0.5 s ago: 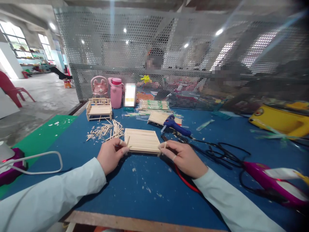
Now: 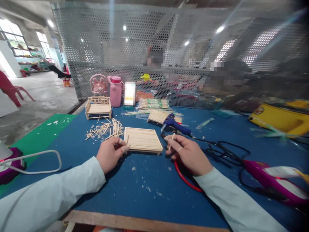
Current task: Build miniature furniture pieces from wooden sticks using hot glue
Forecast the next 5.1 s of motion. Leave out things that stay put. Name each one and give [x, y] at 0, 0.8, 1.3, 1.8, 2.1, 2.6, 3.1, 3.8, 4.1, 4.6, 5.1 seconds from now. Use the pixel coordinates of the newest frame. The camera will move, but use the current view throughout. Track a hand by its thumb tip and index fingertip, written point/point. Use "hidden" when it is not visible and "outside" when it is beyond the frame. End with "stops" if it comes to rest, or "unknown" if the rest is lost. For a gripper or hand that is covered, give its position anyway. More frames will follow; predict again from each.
wooden stick platform: [143, 140] [143, 140] [144, 141] [144, 147] [145, 147] [144, 145] [146, 151] [134, 149] stops
short wooden stick: [127, 140] [120, 153] [120, 153] [120, 153] [120, 153] [120, 153] [120, 153] hidden hidden hidden hidden
thin wooden stick: [171, 142] [168, 153] stops
thin wooden stick: hidden hidden hidden hidden hidden hidden hidden hidden hidden [104, 144] [143, 145]
left hand: [128, 147]/[126, 149] [114, 141]/[115, 131] [115, 154]/[118, 153] [115, 152]/[118, 153] [116, 152]/[119, 153] [126, 145]/[125, 143] [126, 138]/[128, 135] [117, 148]/[113, 148] [111, 149]/[112, 145] [104, 137]/[101, 139] [149, 152]/[144, 154]
right hand: [167, 140]/[164, 140] [166, 145]/[163, 139] [153, 131]/[150, 129] [152, 134]/[149, 140] [141, 125]/[140, 125] [146, 120]/[148, 123] [153, 149]/[150, 133] [146, 145]/[147, 134] [158, 129]/[155, 125] [153, 134]/[153, 139] [146, 141]/[144, 147]

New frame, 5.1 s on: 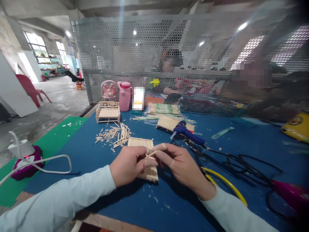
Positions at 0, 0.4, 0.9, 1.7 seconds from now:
thin wooden stick: [152, 154] [163, 145] [162, 150] [169, 159]
left hand: [157, 161]/[152, 163] [109, 120]/[104, 122] [110, 124]/[107, 124] [121, 129]/[119, 131]
right hand: [154, 150]/[152, 156] [170, 139]/[171, 145] [166, 142]/[167, 148] [163, 144]/[167, 151]

